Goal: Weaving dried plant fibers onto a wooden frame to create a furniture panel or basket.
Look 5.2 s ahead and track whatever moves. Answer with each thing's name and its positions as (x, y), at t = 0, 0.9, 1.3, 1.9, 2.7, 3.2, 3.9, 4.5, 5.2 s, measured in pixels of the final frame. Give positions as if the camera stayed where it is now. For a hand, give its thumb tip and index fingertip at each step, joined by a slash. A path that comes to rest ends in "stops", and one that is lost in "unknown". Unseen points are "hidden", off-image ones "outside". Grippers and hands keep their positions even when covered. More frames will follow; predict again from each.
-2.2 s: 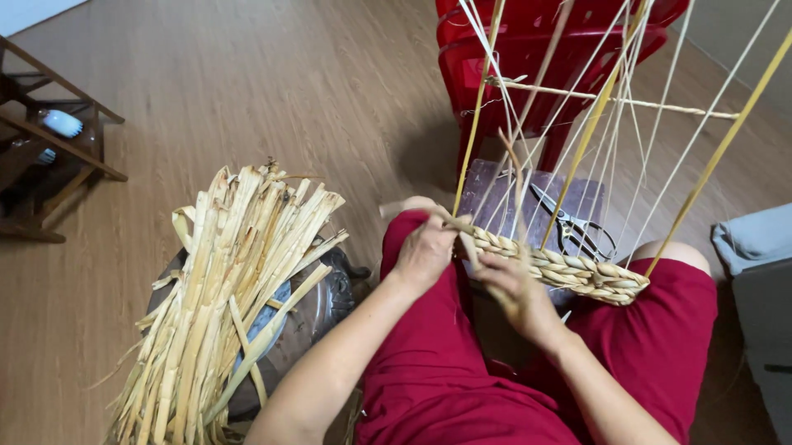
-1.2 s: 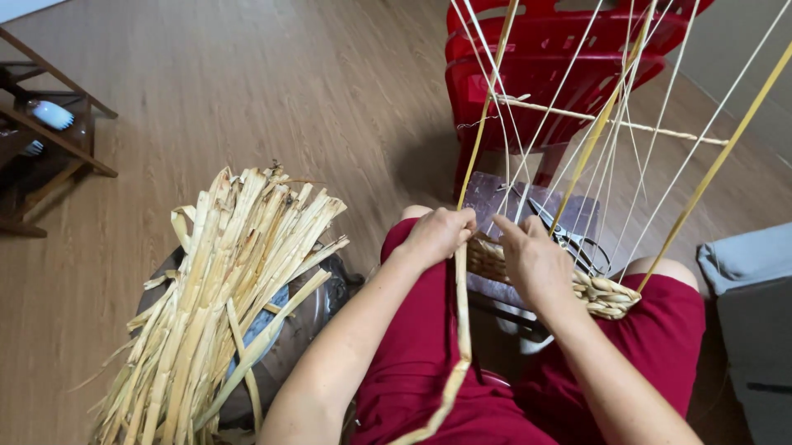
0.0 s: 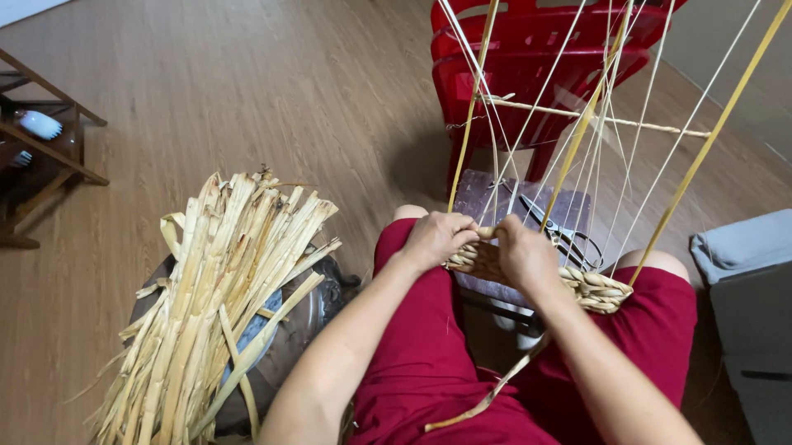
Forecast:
long dried fiber strand: (507, 377) (578, 214) (565, 200) (608, 239) (553, 257) (548, 238) (591, 218) (588, 189) (637, 321)
short dried fiber strand: (485, 232) (484, 239) (481, 252) (505, 274) (509, 277) (511, 282) (512, 277) (508, 279) (517, 279)
left hand: (478, 241)/(477, 236) (466, 226)/(468, 216) (466, 220)/(468, 217) (478, 224)/(478, 227) (474, 221)/(474, 226) (473, 217)/(471, 217) (469, 216)/(467, 216) (467, 217)/(465, 219) (475, 232)/(461, 213)
right hand: (499, 229)/(505, 231) (498, 239)/(490, 235) (548, 213)/(539, 222) (540, 253)/(548, 245) (576, 247)/(633, 210) (616, 231)/(635, 194) (656, 254)/(699, 246) (618, 248)/(609, 236) (590, 288)/(568, 291)

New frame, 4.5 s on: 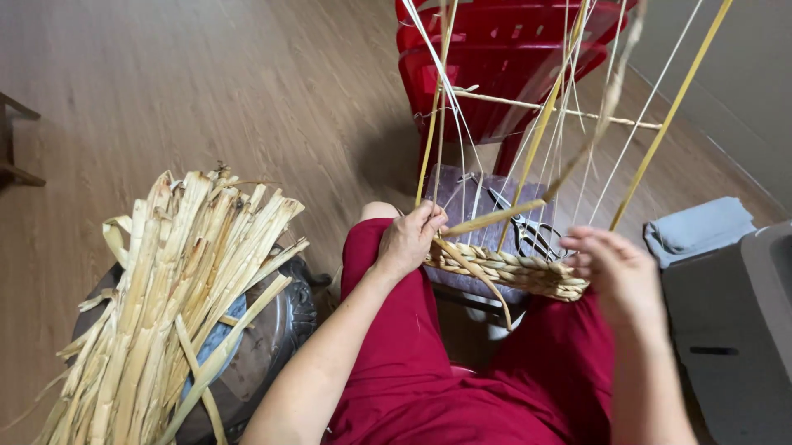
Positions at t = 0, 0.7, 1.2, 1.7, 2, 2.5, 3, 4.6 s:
long dried fiber strand: (557, 185) (605, 313) (641, 338) (601, 363) (509, 321) (497, 300) (505, 314) (552, 349)
short dried fiber strand: (483, 277) (491, 277) (490, 234) (465, 238) (488, 242) (480, 252) (481, 255) (504, 250)
pale dried fiber strand: hidden hidden hidden hidden hidden hidden (263, 272) (709, 389)
left hand: (441, 216)/(439, 217) (449, 231)/(435, 212) (456, 236)/(455, 233) (456, 228)/(455, 223) (458, 241)/(469, 235) (471, 226)/(474, 230) (294, 250)/(294, 246) (468, 232)/(467, 225)
right hand: (586, 243)/(578, 231) (561, 283)/(540, 286) (533, 233)/(526, 223) (462, 237)/(469, 235) (494, 241)/(498, 223) (485, 261)/(494, 256) (484, 260)/(492, 259) (735, 291)/(733, 258)

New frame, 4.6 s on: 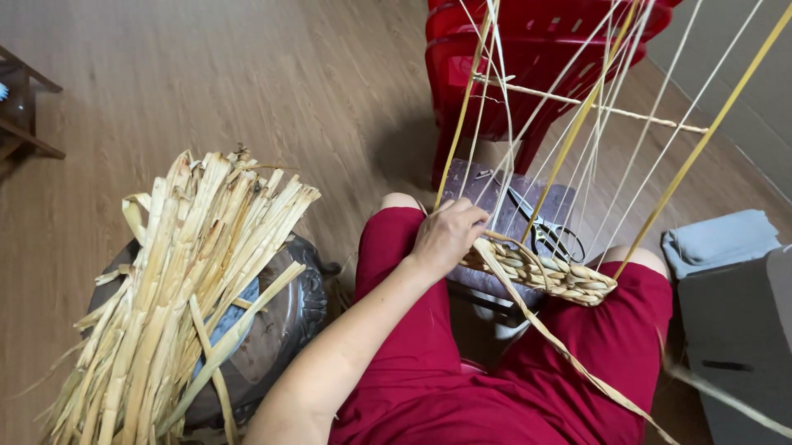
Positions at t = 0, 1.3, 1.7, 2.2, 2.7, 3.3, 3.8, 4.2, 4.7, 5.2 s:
long dried fiber strand: (563, 350) (543, 335) (552, 207) (555, 184) (553, 238) (611, 282) (628, 245) (631, 240) (566, 269) (621, 272)
pale dried fiber strand: (724, 398) (611, 338) (626, 335) (543, 309) (556, 333) (518, 276) (623, 261) (595, 275) (657, 314) (635, 337)
left hand: (483, 227)/(483, 220) (485, 225)/(484, 216) (490, 232)/(483, 228) (481, 226)/(485, 220) (492, 238)/(498, 230) (501, 233)/(489, 216) (506, 239)/(500, 236) (487, 232)/(494, 220) (507, 241)/(514, 236) (498, 213)/(496, 206)
right hand: (757, 301)/(757, 267) (497, 283)/(507, 275) (528, 233)/(520, 220) (575, 221)/(567, 227) (567, 246)/(573, 214) (527, 276)/(548, 261) (535, 249)/(537, 237) (524, 214)/(525, 207) (556, 236)/(553, 222) (532, 258)/(537, 251)

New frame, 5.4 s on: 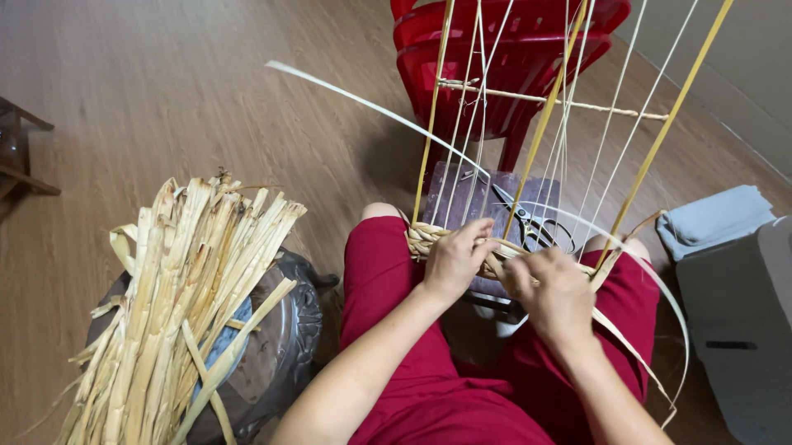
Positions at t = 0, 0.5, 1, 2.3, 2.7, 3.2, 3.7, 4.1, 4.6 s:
long dried fiber strand: (604, 269) (600, 254) (590, 189) (559, 262) (649, 299) (572, 337) (564, 346) (573, 349) (581, 364)
pale dried fiber strand: (619, 336) (587, 287) (546, 300) (568, 334) (544, 295) (616, 258) (612, 241) (577, 270) (644, 312)
left hand: (495, 236)/(488, 221) (501, 254)/(506, 248) (492, 241)/(491, 230) (491, 226)/(498, 217) (503, 260)/(528, 244) (509, 250)/(510, 239) (525, 240)/(524, 236) (528, 244)/(538, 242) (528, 250)/(529, 241)
right hand: (508, 268)/(518, 265) (677, 265)/(681, 258) (513, 224)/(518, 221) (591, 253)/(577, 258) (539, 280)/(528, 275) (535, 254)/(535, 242) (585, 259)/(576, 264) (576, 277)/(584, 266) (779, 292)/(770, 293)

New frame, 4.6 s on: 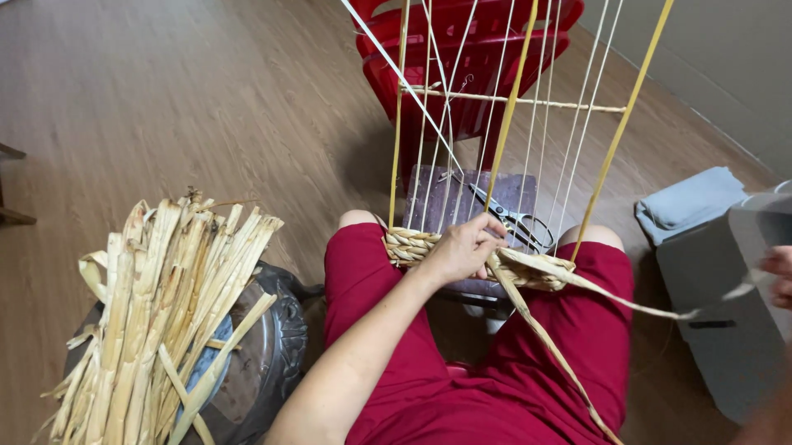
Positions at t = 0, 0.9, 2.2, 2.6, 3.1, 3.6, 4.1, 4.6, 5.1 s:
long dried fiber strand: (557, 352) (650, 265) (612, 265) (628, 261) (625, 262) (591, 286) (591, 286) (599, 322) (605, 268)
pale dried fiber strand: (613, 297) (551, 286) (594, 328) (597, 327) (597, 327) (595, 328) (595, 328) (599, 346) (592, 341)
left hand: (501, 244)/(502, 235) (516, 249)/(513, 249) (516, 256)/(514, 250) (516, 253)/(515, 249) (515, 253)/(514, 249) (564, 112)/(545, 50) (546, 33)/(555, 39) (502, 244)/(499, 227) (512, 250)/(511, 245)
right hand: (746, 264)/(739, 266) (507, 154)/(519, 128) (732, 159)/(730, 176) (742, 118)/(714, 141) outside (663, 86)/(635, 117) (590, 173)/(576, 192) (723, 330)/(776, 341) (563, 263)/(562, 250)

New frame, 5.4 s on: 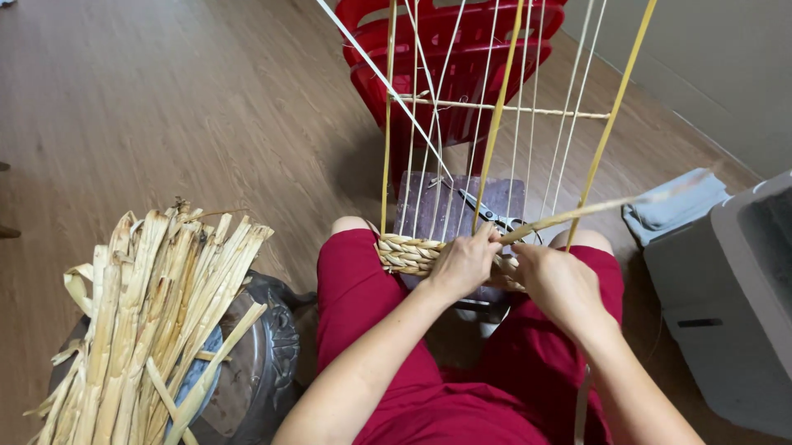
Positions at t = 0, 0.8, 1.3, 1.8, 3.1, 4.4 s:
long dried fiber strand: (600, 206) (563, 321) (594, 303) (603, 348) (562, 337) (558, 350)
pale dried fiber strand: (584, 371) (579, 362) (584, 348) (555, 259) (631, 256) (595, 284)
left hand: (498, 245)/(492, 242) (506, 246)/(512, 250) (501, 248)/(492, 237) (513, 259)/(511, 248) (505, 247)/(502, 241) (510, 244)/(510, 243)
right hand: (522, 253)/(522, 249) (533, 276)/(535, 256) (545, 276)/(557, 268) (557, 266)/(557, 257) unknown

